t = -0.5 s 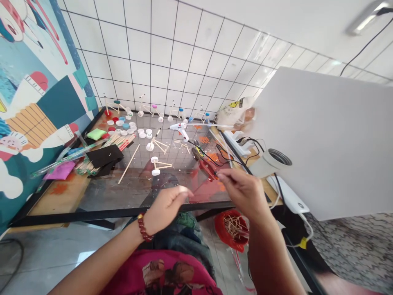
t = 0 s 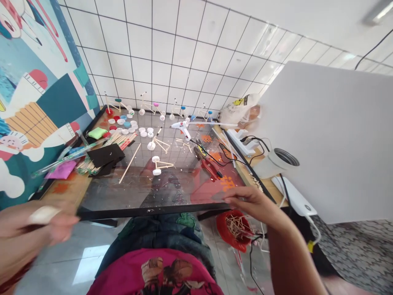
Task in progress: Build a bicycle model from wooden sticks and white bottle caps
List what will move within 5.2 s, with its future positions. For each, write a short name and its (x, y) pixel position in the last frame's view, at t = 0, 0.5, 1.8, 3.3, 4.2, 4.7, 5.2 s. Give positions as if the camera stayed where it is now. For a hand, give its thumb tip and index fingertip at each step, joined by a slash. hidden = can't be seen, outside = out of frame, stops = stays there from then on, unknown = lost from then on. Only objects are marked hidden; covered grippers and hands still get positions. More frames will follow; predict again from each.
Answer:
right hand: (222, 203)/(221, 207) (212, 170)/(184, 174) (211, 151)/(179, 148) (171, 170)/(163, 167) (168, 177)/(158, 173) (168, 176)/(159, 170) (174, 171)/(169, 178)

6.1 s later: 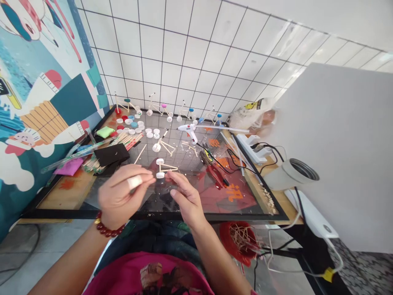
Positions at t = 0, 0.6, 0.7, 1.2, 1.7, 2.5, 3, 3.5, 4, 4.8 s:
triangular stick frame with two white cap wheels: (165, 168) (165, 168) (165, 168) (165, 167) (171, 168) (175, 167) (178, 167) (177, 168) (164, 168) (164, 180)
left hand: (151, 179)/(154, 179) (126, 179)/(124, 183) (142, 175)/(141, 174) (156, 165)/(168, 158) (164, 163)/(168, 161) (175, 175)/(173, 176) (172, 175)/(172, 159) (171, 167)/(169, 160) (168, 159)/(166, 162) (169, 169)/(172, 172)
right hand: (170, 191)/(169, 173) (201, 165)/(203, 183) (197, 165)/(198, 181) (183, 175)/(183, 177) (182, 170)/(181, 170) (177, 169)/(176, 171) (179, 167)/(177, 170) (177, 163)/(171, 162) (167, 167)/(166, 165) (188, 132)/(190, 133)

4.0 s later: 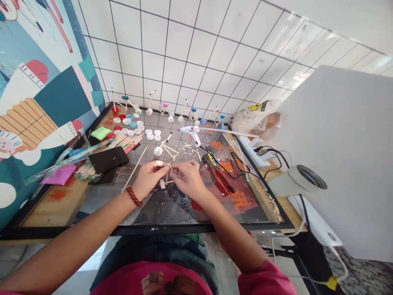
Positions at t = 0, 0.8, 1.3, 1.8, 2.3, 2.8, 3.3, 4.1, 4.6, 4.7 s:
triangular stick frame with two white cap wheels: (167, 175) (167, 188) (164, 170) (163, 171) (167, 173) stops
white hot glue gun: (193, 131) (194, 130) (209, 144) (198, 163) stops
left hand: (173, 167)/(170, 169) (173, 178)/(176, 180) (166, 166)/(168, 165) (166, 165)/(167, 165) (169, 169)/(170, 171) stops
right hand: (171, 174)/(169, 172) (191, 134)/(192, 135) (207, 149)/(205, 146) (198, 168)/(193, 170) (199, 171)/(195, 168) stops

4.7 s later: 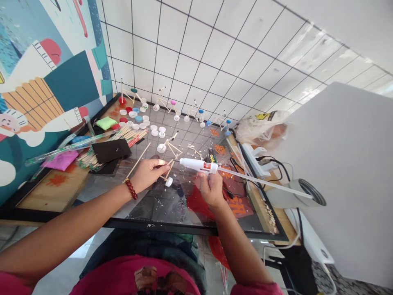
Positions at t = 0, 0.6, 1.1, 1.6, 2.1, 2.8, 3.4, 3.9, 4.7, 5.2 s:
triangular stick frame with two white cap wheels: (168, 171) (168, 170) (168, 169) (163, 172) (161, 175) (162, 176) (161, 176) (165, 172) stops

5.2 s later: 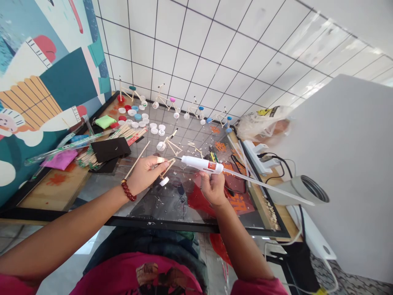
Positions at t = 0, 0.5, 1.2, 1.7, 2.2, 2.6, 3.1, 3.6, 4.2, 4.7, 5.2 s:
triangular stick frame with two white cap wheels: (166, 170) (165, 170) (159, 173) (158, 174) (159, 175) (161, 175) (164, 171) (165, 168) (169, 170) stops
white hot glue gun: (205, 166) (205, 165) (206, 167) (204, 167) (205, 168) (207, 167) (202, 166) (203, 167) (207, 168) (213, 162) (216, 131)
left hand: (170, 164)/(172, 164) (169, 163)/(171, 165) (170, 168)/(169, 173) (169, 170)/(165, 176) (169, 171)/(166, 178) (171, 169)/(171, 176) (167, 163)/(168, 165) (167, 163)/(169, 165) (172, 167)/(172, 175) (171, 164)/(167, 177) (172, 165)/(165, 181)
right hand: (201, 172)/(200, 169) (201, 172)/(199, 169) (202, 174)/(200, 170) (201, 175)/(198, 171) (201, 175)/(199, 172) (203, 173)/(199, 170) (200, 174)/(197, 169) (200, 174)/(197, 170) (205, 176)/(202, 169) (209, 171)/(208, 164) (209, 137)/(208, 136)

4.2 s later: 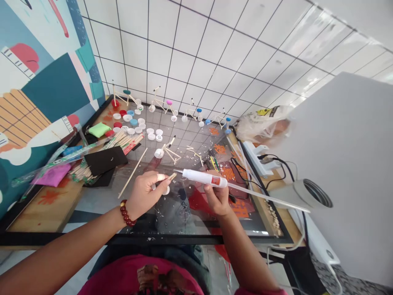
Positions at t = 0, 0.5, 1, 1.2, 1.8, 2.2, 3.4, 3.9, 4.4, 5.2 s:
triangular stick frame with two white cap wheels: (168, 183) (168, 183) (170, 185) (166, 182) (163, 174) (170, 169) (191, 168) (179, 178) stops
white hot glue gun: (208, 179) (213, 172) (216, 136) (204, 127) (196, 130) stops
left hand: (170, 180)/(171, 188) (169, 178)/(166, 190) (170, 178)/(163, 195) (165, 173)/(161, 189) (162, 167)/(158, 181) (169, 163)/(169, 166) (179, 150)/(176, 152) (175, 154)/(174, 159) (173, 158)/(171, 167) (172, 160)/(173, 164)
right hand: (205, 186)/(202, 178) (210, 180)/(208, 173) (208, 142)/(207, 140) (201, 130)/(201, 129) (200, 142)/(202, 135) (171, 173)/(172, 171) (195, 168)/(195, 172) (182, 176)/(184, 180) stops

